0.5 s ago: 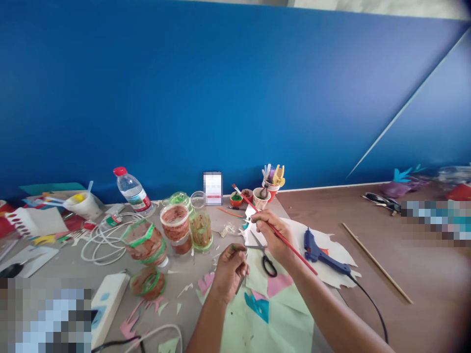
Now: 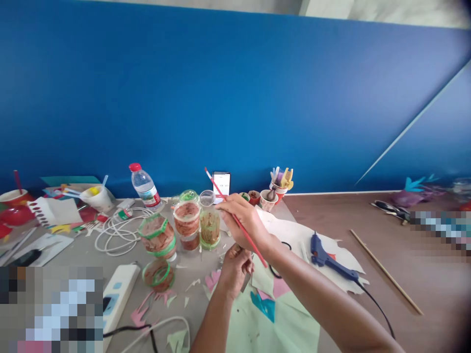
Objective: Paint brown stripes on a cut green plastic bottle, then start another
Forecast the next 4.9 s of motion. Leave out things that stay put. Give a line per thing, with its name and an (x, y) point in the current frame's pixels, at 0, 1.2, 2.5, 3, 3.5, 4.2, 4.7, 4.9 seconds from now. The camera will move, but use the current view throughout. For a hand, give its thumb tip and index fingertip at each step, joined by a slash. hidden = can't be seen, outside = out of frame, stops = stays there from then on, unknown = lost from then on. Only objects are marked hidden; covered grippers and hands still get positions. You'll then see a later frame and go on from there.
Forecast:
red paintbrush: (235, 218) (214, 216) (236, 197) (334, 251) (320, 252) (312, 248) (313, 241) (295, 222)
brown-painted cut bottle with white rim: (187, 218) (187, 218) (202, 197) (270, 241) (269, 244) (267, 248) (264, 237) (249, 215)
left hand: (251, 248)/(247, 255) (252, 250)/(246, 258) (247, 247)/(249, 247) (242, 257)/(262, 243) (240, 260)/(261, 244) (248, 258)/(266, 251) (237, 243)/(262, 245) (246, 245)/(258, 246)
right hand: (224, 212)/(213, 211) (208, 214)/(199, 214) (226, 189)/(216, 194) (300, 228)/(293, 233) (294, 235)/(288, 240) (290, 236)/(284, 241) (292, 228)/(285, 231) (278, 211)/(268, 211)

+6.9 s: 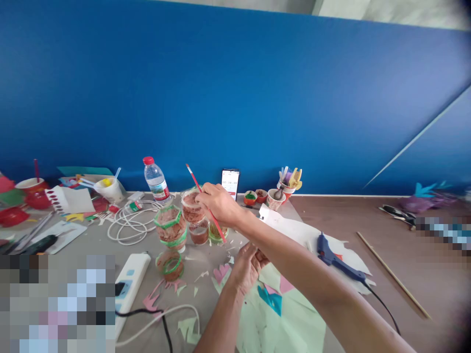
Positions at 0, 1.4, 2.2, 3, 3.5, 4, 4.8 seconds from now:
red paintbrush: (206, 204) (214, 202) (296, 212) (283, 198) hidden hidden (277, 207)
right hand: (204, 201)/(203, 207) (208, 201)/(202, 202) (289, 200)/(278, 200) (270, 193)/(271, 196) unknown

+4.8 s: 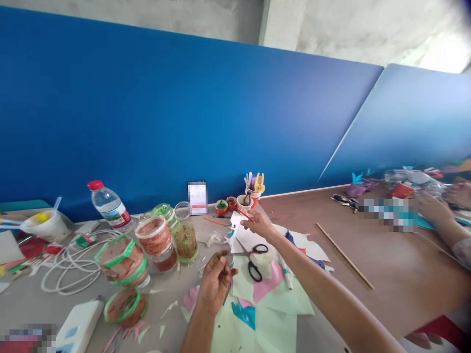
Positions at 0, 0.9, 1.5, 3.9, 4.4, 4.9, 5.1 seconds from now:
red paintbrush: (244, 215) (246, 223) (239, 229) hidden (256, 184) stops
right hand: (241, 222)/(242, 214) (248, 245)/(249, 233) (241, 224)/(238, 216) unknown

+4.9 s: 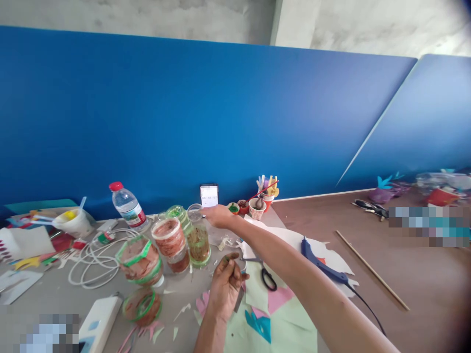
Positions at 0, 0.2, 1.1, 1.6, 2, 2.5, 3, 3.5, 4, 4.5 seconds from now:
small clear plastic cup: (195, 214) (195, 213) (191, 208) (192, 190) (248, 205) (277, 258) (265, 253) (276, 263) (298, 270) (336, 226)
unpainted cut green bottle: (177, 217) (177, 217) (172, 211) (172, 190) (223, 203) (252, 257) (245, 250) (254, 259) (259, 265) (248, 251)
orange plastic stick: hidden hidden (161, 216) (163, 180) (213, 178) (233, 233) (229, 230) (237, 234) (241, 234) (230, 227)
left hand: (235, 259)/(237, 256) (235, 259)/(237, 255) (235, 259)/(236, 255) (235, 260)/(237, 256) (230, 257)/(234, 254) (246, 265)/(240, 246) (240, 259)/(234, 245) (241, 262)/(243, 255) (245, 268)/(245, 255) (233, 256)/(243, 253)
right hand: (208, 217)/(200, 214) (207, 216)/(203, 218) (200, 208)/(194, 209) (203, 190)/(196, 191) (264, 199)/(256, 197) (280, 256)/(271, 233) (285, 247)/(284, 230) (270, 264)/(268, 244) (303, 261)/(285, 252) (335, 225)/(333, 216)

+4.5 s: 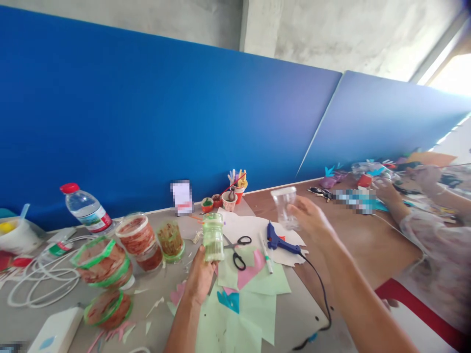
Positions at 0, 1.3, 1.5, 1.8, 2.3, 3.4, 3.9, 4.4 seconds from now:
small clear plastic cup: (286, 208) (156, 198) (151, 204) (152, 209) (156, 207) stops
unpainted cut green bottle: (213, 237) (215, 251) (213, 255) (214, 246) hidden (202, 236) (207, 238) (212, 240)
orange plastic stick: (200, 220) hidden hidden hidden hidden (236, 220) (225, 207) (216, 195)
left hand: (203, 245)/(213, 242) (219, 254)/(213, 241) (221, 254)/(216, 240) (225, 255)/(218, 240) unknown
right hand: (285, 206)/(285, 200) (154, 201)/(160, 196) (149, 208)/(155, 199) (154, 216)/(155, 207) (157, 193)/(152, 190) (235, 222)/(233, 226) unknown

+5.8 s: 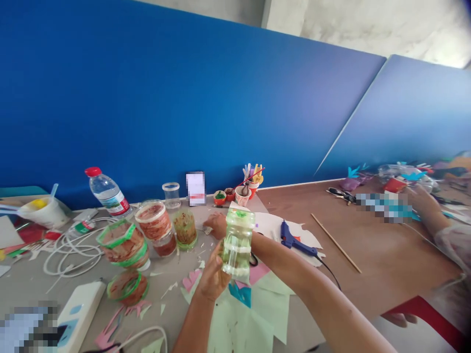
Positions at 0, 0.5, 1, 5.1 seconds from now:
unpainted cut green bottle: (238, 243) (241, 243) (242, 244) (252, 248)
green bottle piece with brown smears: (185, 230) (200, 225) (197, 223) (197, 223)
left hand: (218, 256)/(230, 233) (224, 256)/(236, 236) (226, 257)/(237, 241) (237, 251)/(243, 238)

